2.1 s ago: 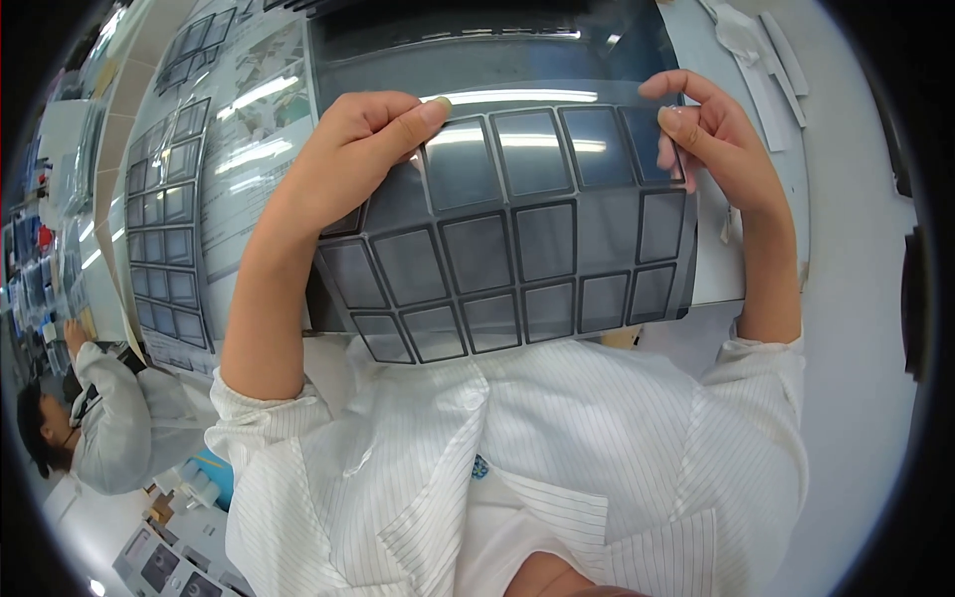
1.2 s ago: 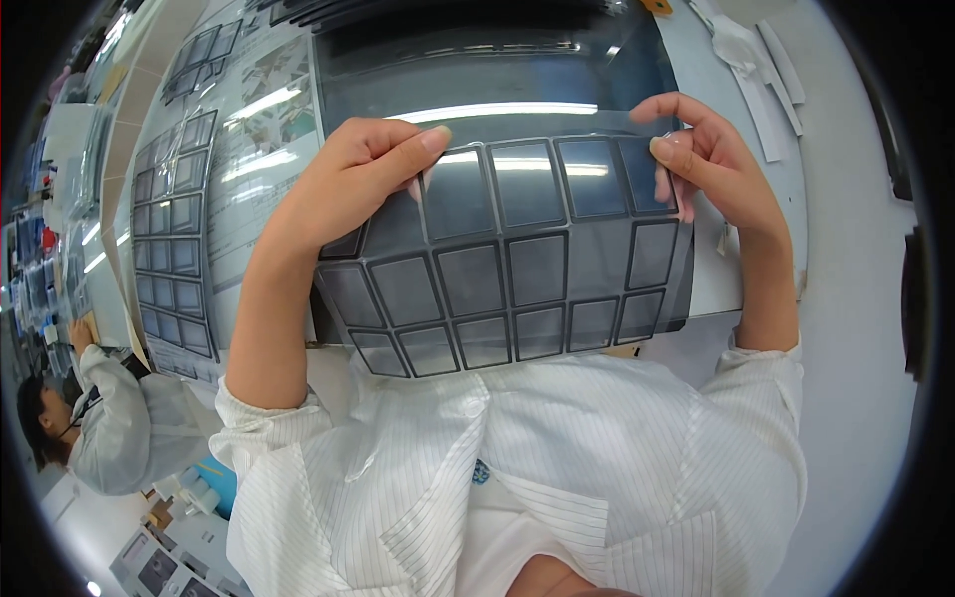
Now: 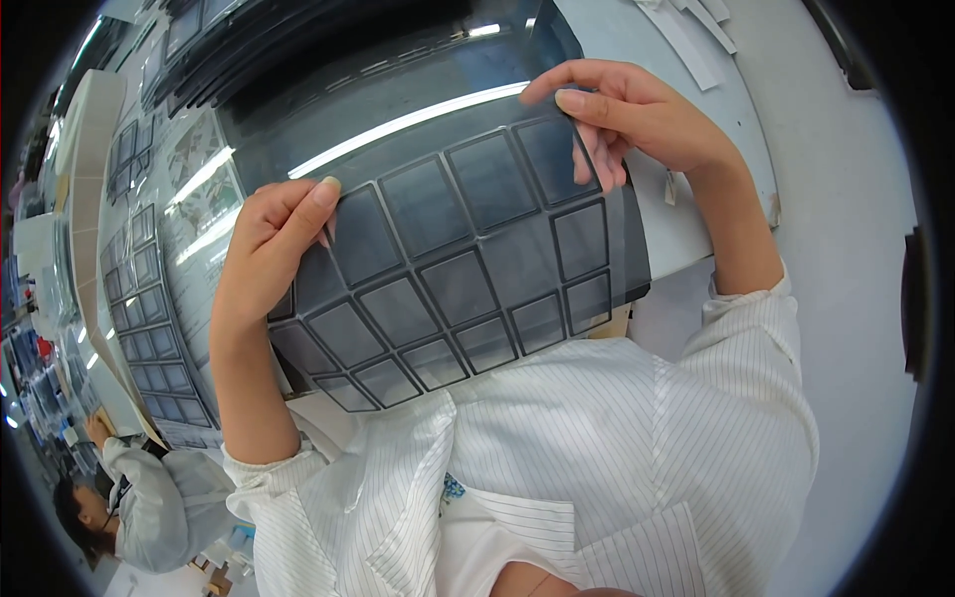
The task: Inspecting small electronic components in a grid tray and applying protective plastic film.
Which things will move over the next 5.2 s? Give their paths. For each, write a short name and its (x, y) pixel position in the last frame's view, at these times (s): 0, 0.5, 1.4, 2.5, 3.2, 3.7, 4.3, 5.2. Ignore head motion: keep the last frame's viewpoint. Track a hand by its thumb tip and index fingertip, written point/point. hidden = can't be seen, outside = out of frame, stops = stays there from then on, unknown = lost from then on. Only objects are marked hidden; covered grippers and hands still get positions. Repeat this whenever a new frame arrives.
clear film sheet with a grid of black-framed panels: (422, 288) (369, 314) (422, 235) (434, 181) (436, 188) (434, 190) (441, 182) (437, 180)
small black-framed clear panel 1: (361, 236) (370, 232) (348, 179) (376, 117) (381, 125) (380, 127) (387, 119) (383, 117)
small black-framed clear panel 2: (425, 207) (434, 204) (406, 143) (434, 95) (436, 107) (434, 107) (442, 101) (439, 100)
small black-framed clear panel 3: (397, 312) (346, 335) (394, 249) (402, 188) (407, 194) (405, 196) (411, 189) (408, 188)
small black-framed clear panel 4: (346, 393) (342, 396) (342, 364) (308, 313) (323, 312) (320, 312) (339, 318) (334, 312)
small black-framed clear panel 5: (388, 382) (386, 384) (384, 342) (367, 293) (377, 291) stops
small black-framed clear panel 6: (345, 333) (303, 347) (344, 278) (342, 212) (351, 215) (349, 217) hidden hidden
left hand: (332, 182)/(317, 236) (337, 180)/(326, 232) (247, 155)/(256, 168) (268, 191)/(264, 214) (278, 195)/(274, 224) (278, 196)/(275, 222) (419, 251)/(416, 165) (403, 256)/(422, 192)
right hand: (562, 94)/(532, 101) (566, 89)/(535, 100) (565, 102)/(568, 128) (589, 65)/(578, 92) (587, 78)/(583, 103) (589, 79)/(581, 103) (581, 75)/(575, 101) (574, 71)/(572, 99)

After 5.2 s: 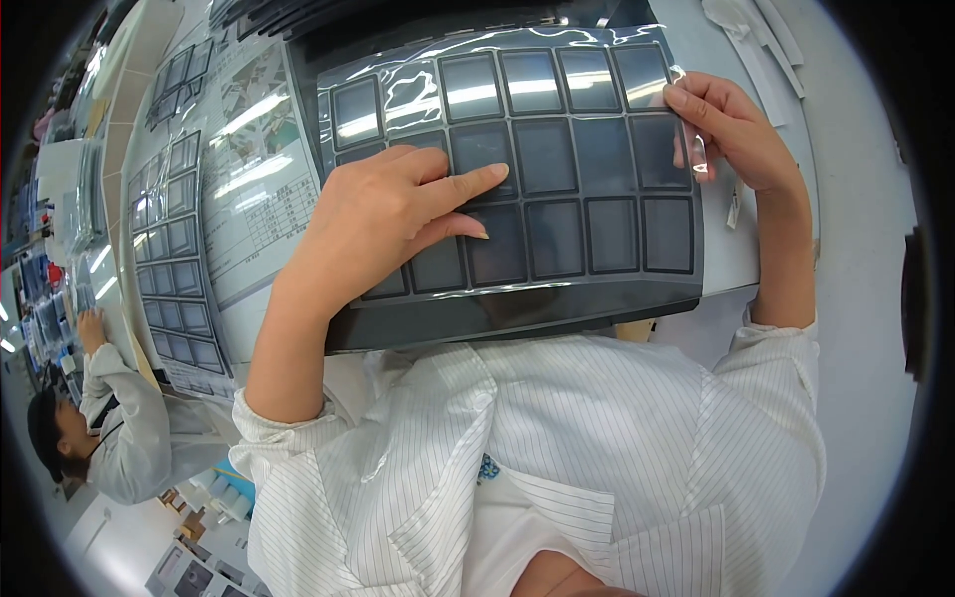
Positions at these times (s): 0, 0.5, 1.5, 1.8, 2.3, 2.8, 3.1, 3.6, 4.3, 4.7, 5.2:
clear film sheet with a grid of black-framed panels: (513, 160) (514, 159) (510, 163) (517, 168) (544, 200) (543, 187) (541, 184) (546, 191) (534, 206) (537, 204) (534, 214)
small black-framed clear panel 1: (470, 85) (471, 85) (461, 88) (465, 90) (483, 137) (479, 133) (478, 127) (489, 124) (483, 128) (498, 129) (498, 140)
small black-framed clear panel 2: (530, 81) (530, 81) (524, 76) (529, 81) (537, 116) (533, 110) (529, 106) (548, 106) (544, 119) (549, 117) (545, 129)
small black-framed clear panel 3: (482, 161) (482, 160) (479, 164) (484, 170) (519, 209) (517, 198) (517, 193) (518, 201) (506, 214) (513, 210) (511, 220)
small black-framed clear panel 4: (384, 273) (382, 270) (380, 267) (383, 280) (452, 330) (454, 317) (452, 313) (441, 318) (429, 316) stops
small black-framed clear panel 5: (436, 258) (434, 253) (435, 256) (441, 264) (504, 303) (507, 291) (502, 288) (494, 297) (476, 305) (480, 300) (476, 308)
small black-framed clear panel 6: hidden hidden (421, 175) (422, 184) (468, 234) (466, 224) (466, 220) (462, 223) (453, 228) (460, 222) (461, 232)
left hand: (473, 228)/(507, 168) (449, 198)/(463, 153) (345, 100)/(329, 98) (331, 89)/(340, 113) (372, 166)/(368, 177) (424, 103)/(400, 125) (428, 97)/(405, 121) (504, 77)/(472, 92) (600, 63)/(599, 91) (606, 59)/(603, 88) (593, 72)/(602, 96)
right hand: (669, 87)/(658, 111) (667, 85)/(661, 113) (665, 97)/(658, 111) (667, 94)/(661, 115) (665, 85)/(659, 104) (613, 115)/(592, 70) (622, 86)/(597, 49) (607, 58)/(609, 58) (604, 45)/(610, 59) (605, 47)/(611, 60) (600, 58)/(607, 73)

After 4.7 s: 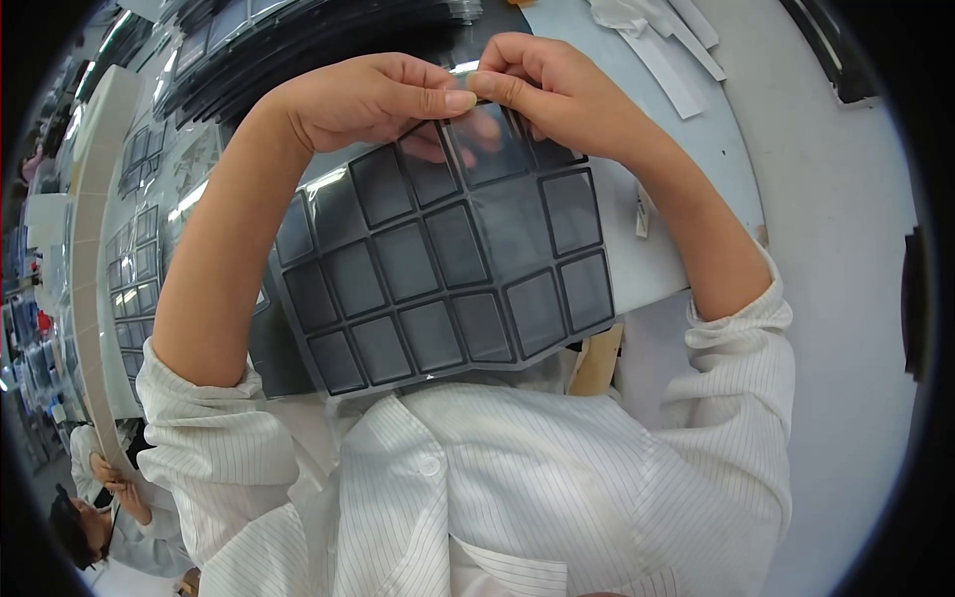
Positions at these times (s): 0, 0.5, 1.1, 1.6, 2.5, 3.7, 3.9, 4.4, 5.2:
clear film sheet with a grid of black-framed panels: (428, 252) (426, 262) (424, 270) (430, 269) (423, 278) (423, 285) (415, 274) (425, 258) (427, 276)
small black-framed clear panel 1: (382, 187) (383, 197) (381, 203) (384, 208) (377, 212) (375, 216) (361, 208) (364, 204) (363, 225)
small black-framed clear panel 2: (430, 166) (427, 178) (424, 182) (429, 192) (426, 198) (425, 196) (406, 178) (409, 168) (406, 194)
small black-framed clear panel 3: (404, 261) (404, 271) (403, 279) (406, 278) (401, 286) (398, 294) (391, 283) (399, 271) (404, 290)
small black-framed clear panel 4: (337, 363) (333, 368) (338, 374) (340, 373) (334, 378) (327, 383) (326, 381) (344, 385) (353, 404)
small black-framed clear panel 5: (380, 349) (377, 357) (381, 363) (382, 361) (376, 368) (371, 375) (370, 368) (388, 363) (396, 383)
small black-framed clear panel 6: (355, 279) (357, 288) (356, 294) (357, 294) (351, 302) (348, 308) (343, 302) (353, 299) (359, 320)
left hand: (472, 95)/(482, 124) (463, 111)/(484, 132) (462, 115)/(486, 149) (504, 164)/(493, 160) (464, 146)/(485, 160) (465, 115)/(467, 150) (435, 96)/(448, 123) (423, 86)/(440, 110) (433, 106)/(445, 137)
right hand: (474, 82)/(488, 94) (468, 95)/(484, 108) (470, 98)/(483, 111) (478, 99)/(486, 107) (468, 108)/(484, 119) (509, 165)/(515, 137) (530, 111)/(499, 114) (481, 138)/(484, 127) (476, 174)/(484, 151)

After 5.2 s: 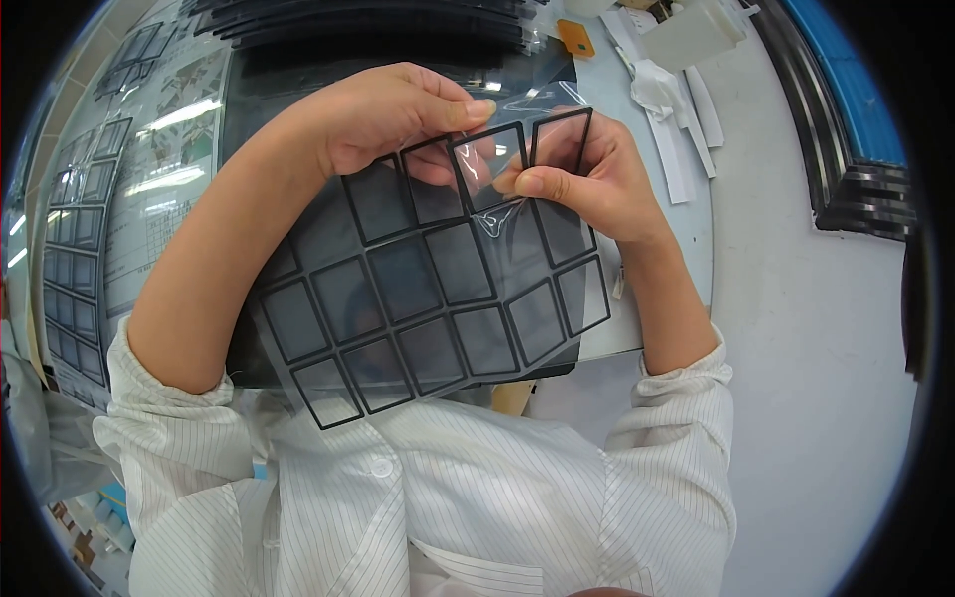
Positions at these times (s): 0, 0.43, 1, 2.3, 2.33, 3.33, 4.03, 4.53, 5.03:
clear film sheet with a grid of black-framed panels: (433, 269) (450, 252) (451, 236) (477, 252) (477, 251) (507, 220) (489, 230) (494, 213) (478, 227)
small black-framed clear panel 1: (379, 200) (391, 178) (398, 163) (413, 180) (413, 178) (451, 147) (456, 128) (471, 113) (515, 191)
small black-framed clear panel 2: (434, 182) (458, 158) (456, 147) (467, 159) (467, 159) hidden hidden hidden hidden
small black-framed clear panel 3: (404, 278) (418, 264) (422, 243) (450, 258) (453, 258) (479, 230) (465, 237) (473, 223) (458, 237)
small black-framed clear panel 4: (325, 393) (335, 380) (342, 364) (382, 381) (382, 374) (409, 360) (401, 367) (418, 359) (420, 371)
small black-framed clear panel 5: (378, 375) (387, 362) (395, 343) (428, 357) (430, 353) (460, 335) (449, 343) (465, 330) (463, 339)
small black-framed clear panel 6: (348, 300) (358, 285) (366, 263) (393, 279) (397, 275) (420, 253) (410, 266) (423, 257) (411, 272)
left hand: (493, 110)/(486, 141) (501, 46)/(500, 96) (388, 154)/(383, 148) (361, 196)/(398, 164) (363, 192)/(400, 160) (375, 179)/(414, 154) (405, 152)/(426, 145) (412, 147)/(446, 133) (406, 193)/(384, 178)
right hand: (517, 185)/(524, 167) (548, 148)/(551, 142) (560, 104)/(543, 104) (428, 215)/(410, 148) (429, 216)/(413, 144) (454, 146)/(467, 150) (465, 121)/(496, 133) (458, 115)/(498, 131) (510, 208)/(549, 230)

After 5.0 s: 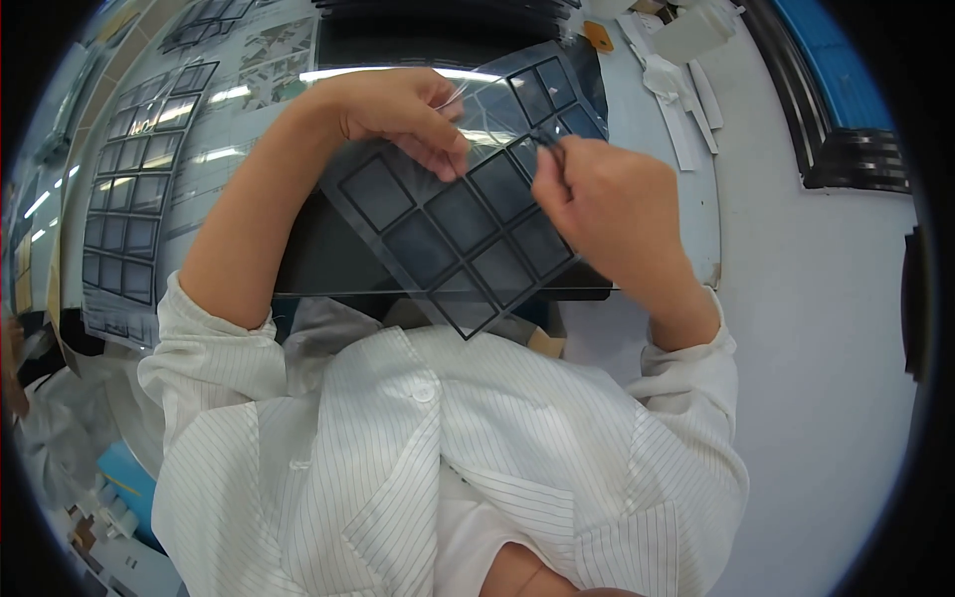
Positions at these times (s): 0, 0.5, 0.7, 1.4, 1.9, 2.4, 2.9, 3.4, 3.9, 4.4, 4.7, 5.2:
clear film sheet with a grid of black-framed panels: (519, 179) (525, 190) (534, 181) (541, 195) (532, 187) (524, 187) (499, 172) (494, 171) (488, 169) (469, 195) stops
small black-framed clear panel 1: (549, 149) (552, 148) (554, 147) (558, 146) (546, 143) (629, 144) (639, 129) (646, 119) stops
small black-framed clear panel 2: hidden hidden hidden (563, 155) (549, 153) (621, 160) (639, 139) (651, 124) stops
small black-framed clear panel 3: (501, 188) hidden hidden hidden hidden (595, 165) (633, 143) (660, 129) stops
small black-framed clear panel 4: (464, 301) (517, 292) (518, 295) (558, 303) (535, 307) (521, 317) (455, 294) (443, 295) (431, 299) (389, 318) stops
small black-framed clear panel 5: (503, 273) (558, 271) (557, 272) (582, 262) (562, 263) (565, 267) (493, 263) (480, 260) (475, 264) (433, 293) (432, 291) (428, 283)
small black-framed clear panel 6: (461, 216) (470, 239) (470, 245) (501, 253) (476, 247) (461, 260) (450, 204) (440, 208) (430, 207) (400, 225) stops
left hand: (463, 148)/(444, 137) (484, 148)/(494, 134) (484, 155)/(493, 138) (490, 156)/(501, 147) (482, 150)/(500, 135) (477, 156)/(498, 155) (439, 146)/(422, 141) (395, 195)/(348, 186) (427, 309)/(437, 344) (377, 322)/(387, 360) stops
right hand: (547, 158)/(576, 177) (509, 172)/(553, 187) (513, 167)/(559, 182) (544, 145)/(572, 169) (532, 143)/(567, 154) (607, 133)/(615, 163) (668, 105)/(692, 122) (564, 211)/(570, 201) (494, 315)/(472, 258) (451, 367)/(425, 284) (467, 386)/(437, 299) (439, 402)/(404, 303)

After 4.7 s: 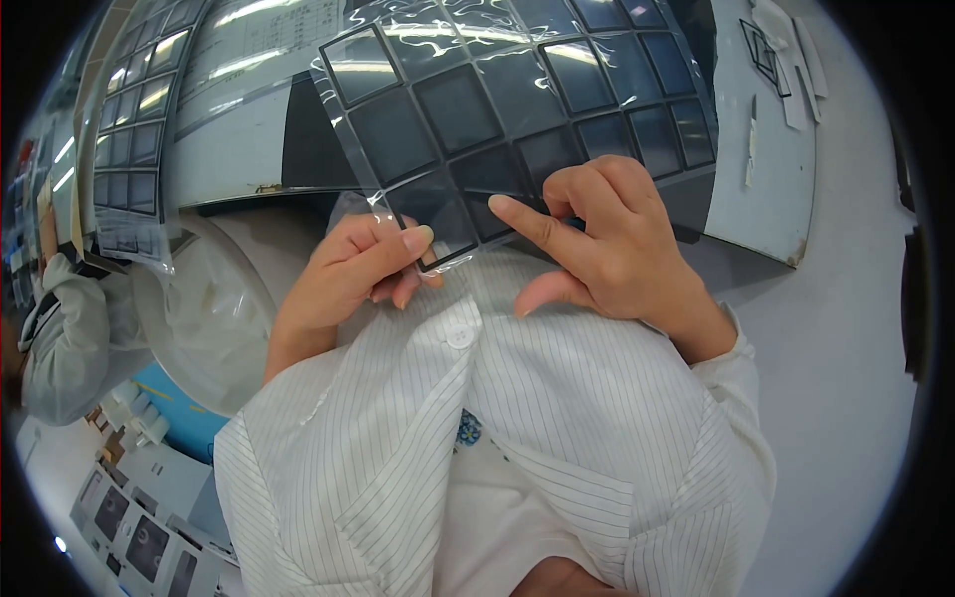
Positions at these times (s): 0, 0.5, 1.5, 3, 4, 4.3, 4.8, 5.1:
clear film sheet with a grid of black-framed panels: (548, 84) (551, 84) (542, 82) (514, 75) (500, 75) (510, 72) (508, 90) (493, 112)
small black-framed clear panel 4: (431, 221) (430, 220) (438, 213) (474, 186) (782, 54) (797, 61) (797, 61) hidden
small black-framed clear panel 5: (494, 191) (490, 181) hidden (521, 145) (510, 167) (516, 184) (531, 188) (506, 214)
small black-framed clear panel 6: (458, 107) (463, 110) (451, 108) (428, 104) (415, 107) (418, 100) (484, 69) (770, 47)
left hand: (421, 223)/(429, 274) (422, 227)/(429, 275) (413, 239)/(437, 261) (440, 209)/(456, 186) (354, 153)/(406, 143) (369, 154)/(412, 127) (384, 162)/(432, 135) (358, 197)/(400, 162)
right hand: (522, 318)/(500, 201) (485, 333)/(457, 201) (430, 288)/(452, 167) (468, 243)/(494, 177) (757, 38)/(770, 29) (467, 148)/(462, 72) (476, 129)/(471, 96) (776, 21)/(758, 21)

